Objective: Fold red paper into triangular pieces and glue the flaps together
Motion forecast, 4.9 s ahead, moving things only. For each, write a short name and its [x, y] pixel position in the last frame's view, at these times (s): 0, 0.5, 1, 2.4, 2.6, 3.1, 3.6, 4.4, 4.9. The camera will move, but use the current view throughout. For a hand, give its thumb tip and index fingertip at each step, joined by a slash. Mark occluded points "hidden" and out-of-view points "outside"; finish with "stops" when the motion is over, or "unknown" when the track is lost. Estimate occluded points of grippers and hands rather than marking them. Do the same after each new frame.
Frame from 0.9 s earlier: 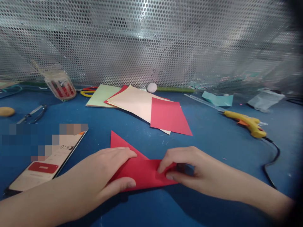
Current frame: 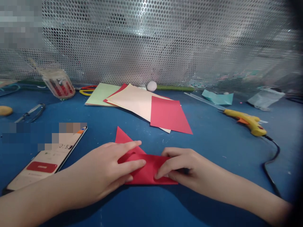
folded red paper sheet: [141, 172] [142, 163] [139, 164] [134, 168] [133, 168] [132, 168] [131, 162] stops
left hand: [127, 170]/[143, 167] [114, 173]/[145, 171] [112, 178]/[147, 174] [129, 184]/[138, 160] [128, 176]/[138, 158] [128, 176]/[140, 158] [128, 173]/[132, 143] [128, 181]/[130, 142] [129, 181]/[130, 142]
right hand: [163, 169]/[154, 182] [163, 168]/[152, 180] [164, 173]/[155, 187] [167, 184]/[146, 185] [165, 183]/[139, 187] [158, 201]/[137, 186] [158, 197]/[138, 186] [157, 200]/[137, 185] [162, 187]/[144, 187]

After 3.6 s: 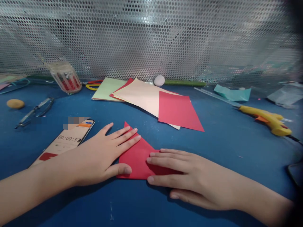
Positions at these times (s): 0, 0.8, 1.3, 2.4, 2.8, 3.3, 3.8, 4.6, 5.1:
folded red paper sheet: [139, 158] [138, 158] [139, 158] [144, 163] [145, 163] [144, 163] [145, 163] [153, 152] [161, 184]
left hand: [136, 168]/[139, 138] [136, 176]/[137, 138] [137, 176]/[138, 137] [132, 165]/[149, 152] [129, 164]/[148, 152] [134, 174]/[147, 151] [135, 180]/[147, 151] [132, 141]/[140, 149] [147, 168]/[152, 169]
right hand: [168, 194]/[146, 182] [167, 197]/[145, 181] [172, 184]/[152, 183] [170, 162]/[157, 168] [173, 171]/[156, 181] [179, 172]/[176, 188] [191, 170]/[213, 194] [191, 182]/[187, 161] [256, 141]/[189, 149]

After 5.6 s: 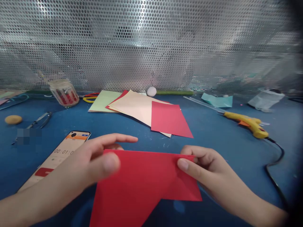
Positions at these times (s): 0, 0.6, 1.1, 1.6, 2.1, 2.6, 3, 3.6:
folded red paper sheet: [137, 183] [135, 177] [137, 189] [143, 206] [134, 218] [142, 196] [148, 212] [136, 198]
right hand: [170, 169]/[184, 177] [166, 159]/[167, 164] [163, 163]/[171, 180] [158, 186]/[159, 196] [157, 207]/[160, 222] [165, 177]/[173, 189] [162, 194]/[160, 201] [164, 190]/[167, 196]

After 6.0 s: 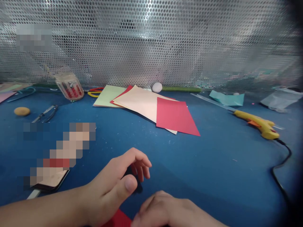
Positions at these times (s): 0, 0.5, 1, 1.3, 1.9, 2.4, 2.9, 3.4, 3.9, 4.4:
folded red paper sheet: hidden [150, 203] [154, 205] [156, 210] [153, 197] [152, 189] [153, 189] [150, 186] stops
left hand: [136, 177]/[150, 175] [146, 168]/[149, 170] [137, 172]/[127, 173] [141, 170]/[139, 173] [130, 151]/[137, 154] [138, 171]/[147, 166] [145, 178]/[154, 164] [139, 177]/[154, 166] [139, 185]/[150, 166] [140, 176]/[157, 166]

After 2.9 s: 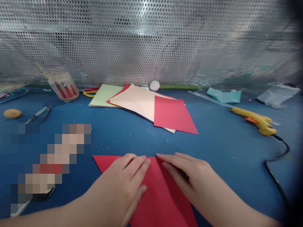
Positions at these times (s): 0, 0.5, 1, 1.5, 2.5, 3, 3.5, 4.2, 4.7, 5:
folded red paper sheet: [151, 191] [148, 188] [149, 186] [149, 187] [148, 188] [149, 190] [151, 189] stops
left hand: [142, 180]/[152, 165] [136, 179]/[152, 166] [137, 187]/[148, 167] [138, 178]/[155, 166] [139, 181]/[150, 164] [139, 184]/[152, 166] [150, 196]/[159, 165] [141, 193]/[151, 164] [143, 198]/[152, 168] [141, 194]/[154, 168]
right hand: [169, 164]/[154, 160] [167, 167]/[151, 159] [171, 169]/[151, 157] [177, 172]/[153, 159] [175, 175]/[151, 161] [177, 177]/[151, 161] [177, 168]/[153, 160] [164, 170]/[150, 174] [170, 160]/[151, 161] [171, 162]/[152, 162]

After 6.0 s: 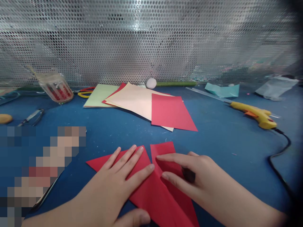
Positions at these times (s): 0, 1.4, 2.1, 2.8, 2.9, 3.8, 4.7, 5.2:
folded red paper sheet: [138, 170] [134, 161] [134, 163] [133, 163] [134, 163] [134, 160] [138, 171] [137, 168]
red paper strip: [173, 177] [172, 165] [175, 171] [177, 173] [177, 173] [179, 171] [175, 157] hidden
left hand: [150, 216]/[155, 168] [133, 179]/[153, 174] [139, 185]/[158, 179] [135, 198]/[164, 188] [133, 198]/[164, 188] [142, 195]/[174, 205] [144, 195]/[146, 152] [134, 170]/[127, 129]
right hand: [165, 168]/[153, 165] [169, 160]/[154, 161] [167, 173]/[160, 162] [177, 194]/[160, 162] [179, 196]/[160, 162] [177, 191]/[158, 155] [183, 165]/[167, 129] unknown

